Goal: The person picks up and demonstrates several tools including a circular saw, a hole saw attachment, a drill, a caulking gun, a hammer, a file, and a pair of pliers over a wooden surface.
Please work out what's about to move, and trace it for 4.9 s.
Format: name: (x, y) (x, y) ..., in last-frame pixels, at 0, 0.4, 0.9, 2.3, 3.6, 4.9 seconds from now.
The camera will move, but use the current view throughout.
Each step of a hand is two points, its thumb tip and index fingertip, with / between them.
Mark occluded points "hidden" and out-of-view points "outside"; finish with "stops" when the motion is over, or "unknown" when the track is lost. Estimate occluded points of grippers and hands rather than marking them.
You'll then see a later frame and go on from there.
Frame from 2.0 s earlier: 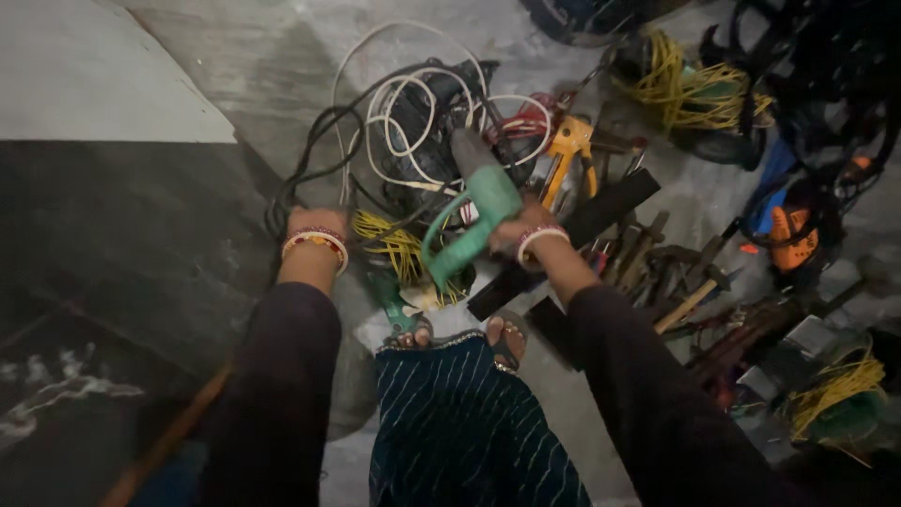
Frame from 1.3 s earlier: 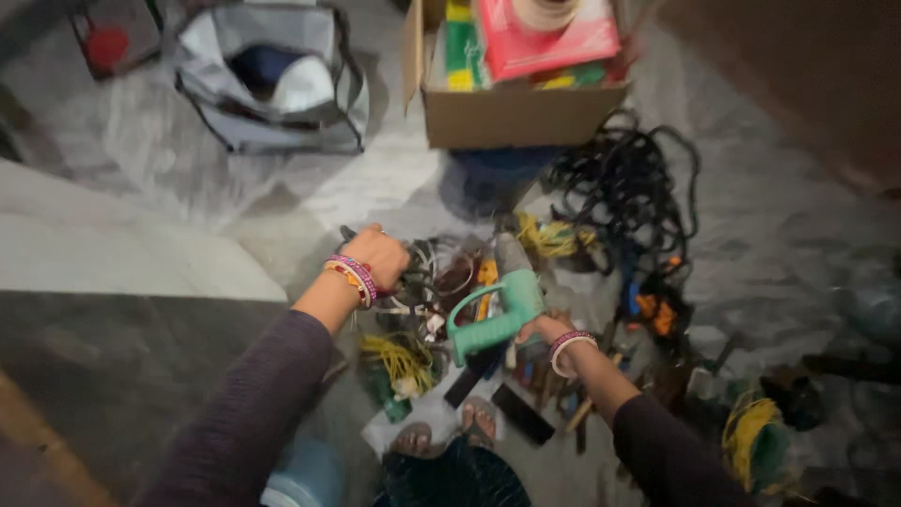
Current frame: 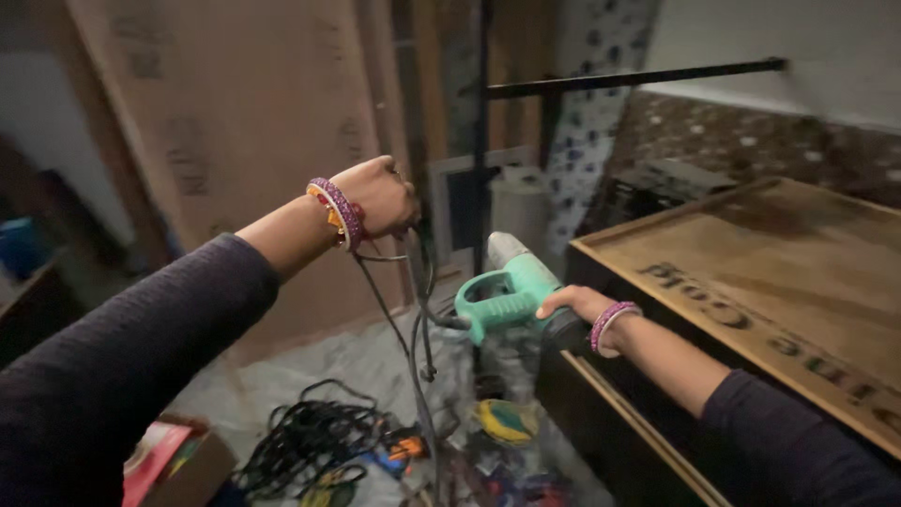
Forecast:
green corded power drill: (521, 293) (732, 296) outside (875, 371) (900, 334) outside
left hand: (398, 220)/(385, 217) (615, 149)/(604, 149) outside (707, 286)/(718, 283) (739, 312)/(746, 300) (848, 239)/(857, 210)
right hand: (543, 310)/(538, 310) (763, 316)/(755, 318) outside (870, 387)/(891, 400) (881, 380)/outside outside

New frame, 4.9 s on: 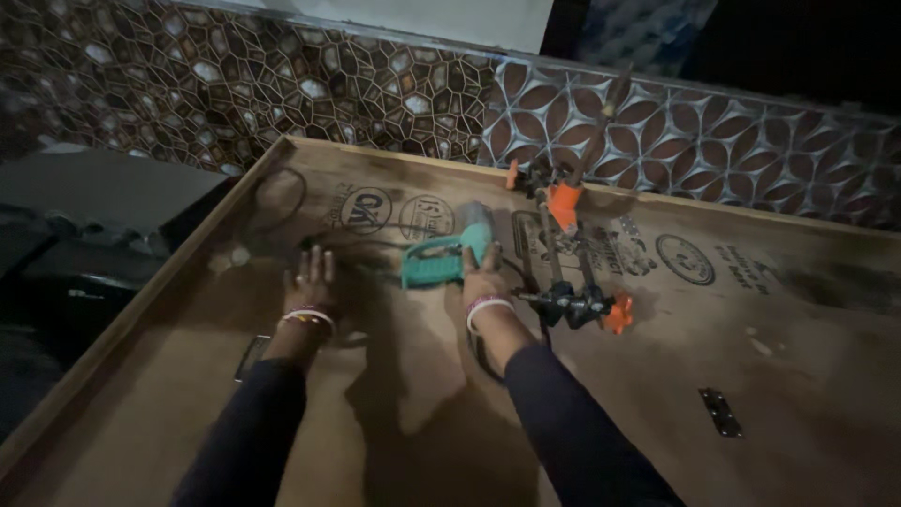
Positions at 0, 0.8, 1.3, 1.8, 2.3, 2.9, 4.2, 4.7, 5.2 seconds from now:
left hand: (341, 294)/(328, 249) (383, 403)/(394, 347) (407, 500)/(399, 462) outside outside unknown
right hand: (463, 292)/(470, 247) (443, 379)/(454, 335) outside/(480, 467) outside outside unknown

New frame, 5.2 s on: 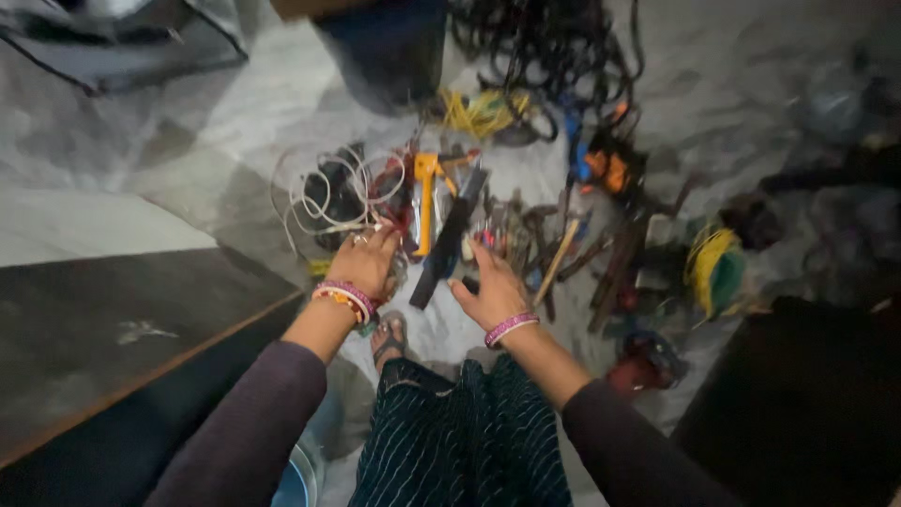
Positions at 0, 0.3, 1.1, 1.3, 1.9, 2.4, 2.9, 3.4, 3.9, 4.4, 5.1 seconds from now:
yellow caulking gun: (427, 190) (427, 190) (427, 190) (431, 193) (435, 207) (443, 233) (520, 230) (812, 362) outside hidden hidden
left hand: (390, 283)/(394, 234) (381, 285)/(381, 255) (405, 265)/(401, 239) (400, 268)/(395, 240) (392, 275)/(387, 249) (398, 257)/(390, 214) (444, 254)/(428, 193) (597, 233)/(645, 145) outside/(851, 217) unknown
right hand: (452, 284)/(471, 239) (436, 285)/(450, 251) (416, 243)/(432, 221) (426, 245)/(442, 223) (452, 254)/(456, 247) (485, 280)/(491, 253) (579, 277)/(590, 251) (766, 364)/(848, 325) outside unknown

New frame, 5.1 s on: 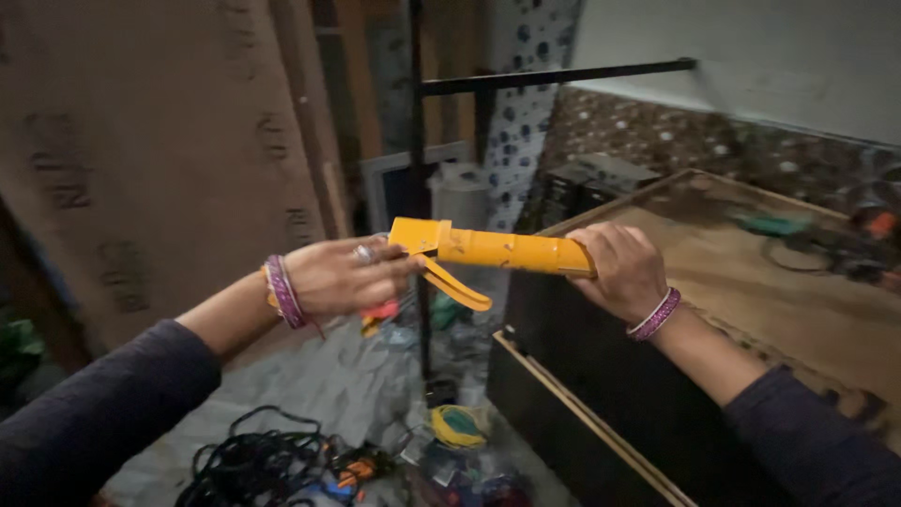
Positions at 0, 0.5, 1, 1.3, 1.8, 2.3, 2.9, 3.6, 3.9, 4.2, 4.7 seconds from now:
yellow caulking gun: (472, 249) (637, 282) (799, 308) (783, 287) (698, 264) (662, 248) (648, 228) (652, 223) (634, 221) stops
left hand: (383, 284)/(397, 275) (573, 229)/(542, 201) (734, 295)/(740, 247) (725, 303)/(730, 264) (641, 282)/(645, 253) (620, 286)/(617, 247) (633, 278)/(624, 246) (643, 272)/(622, 234) (638, 273)/(615, 239) (625, 280)/(607, 256) (631, 287)/(619, 279)
right hand: (566, 267)/(576, 234) (751, 342)/(765, 292) outside (857, 357)/(855, 354) (714, 296)/(712, 300) (643, 272)/(658, 276) (624, 245)/(642, 251) (630, 266)/(632, 241) (632, 277)/(629, 256) (645, 305)/(635, 296) (663, 275)/(653, 274)

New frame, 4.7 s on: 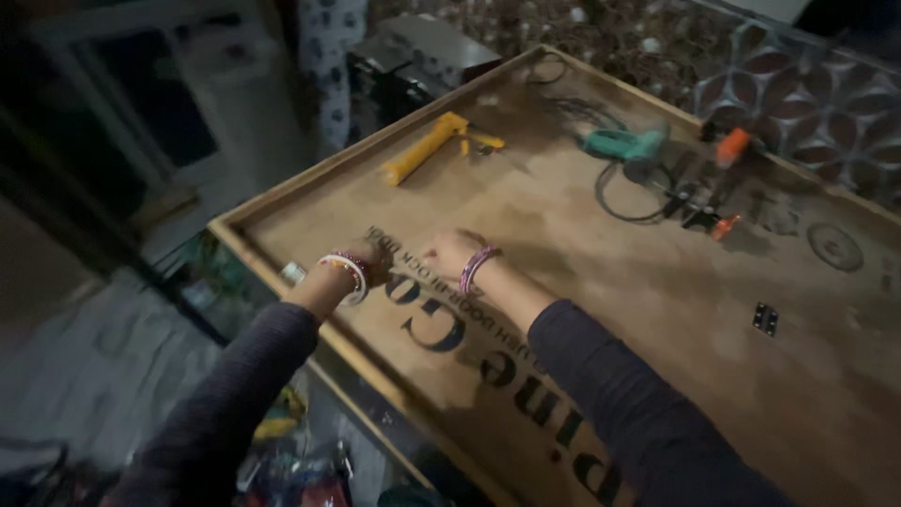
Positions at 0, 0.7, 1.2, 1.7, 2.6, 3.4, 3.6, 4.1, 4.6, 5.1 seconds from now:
left hand: (393, 282)/(383, 264) outside outside outside outside outside outside outside outside outside
right hand: (432, 261)/(425, 256) outside/(102, 497) outside outside outside outside outside outside outside outside

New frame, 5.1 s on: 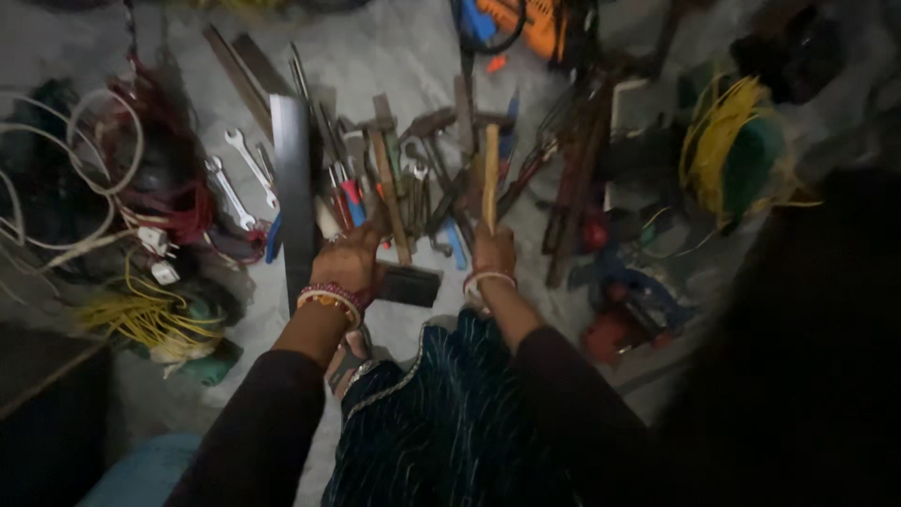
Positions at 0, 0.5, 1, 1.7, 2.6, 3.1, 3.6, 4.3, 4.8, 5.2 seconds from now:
hammer with light wooden handle: (491, 176) (536, 133) hidden hidden hidden hidden hidden hidden hidden hidden
left hand: (380, 269)/(375, 227) (337, 155)/(309, 71) unknown
right hand: (480, 222)/(485, 237) (567, 236)/(585, 233) unknown

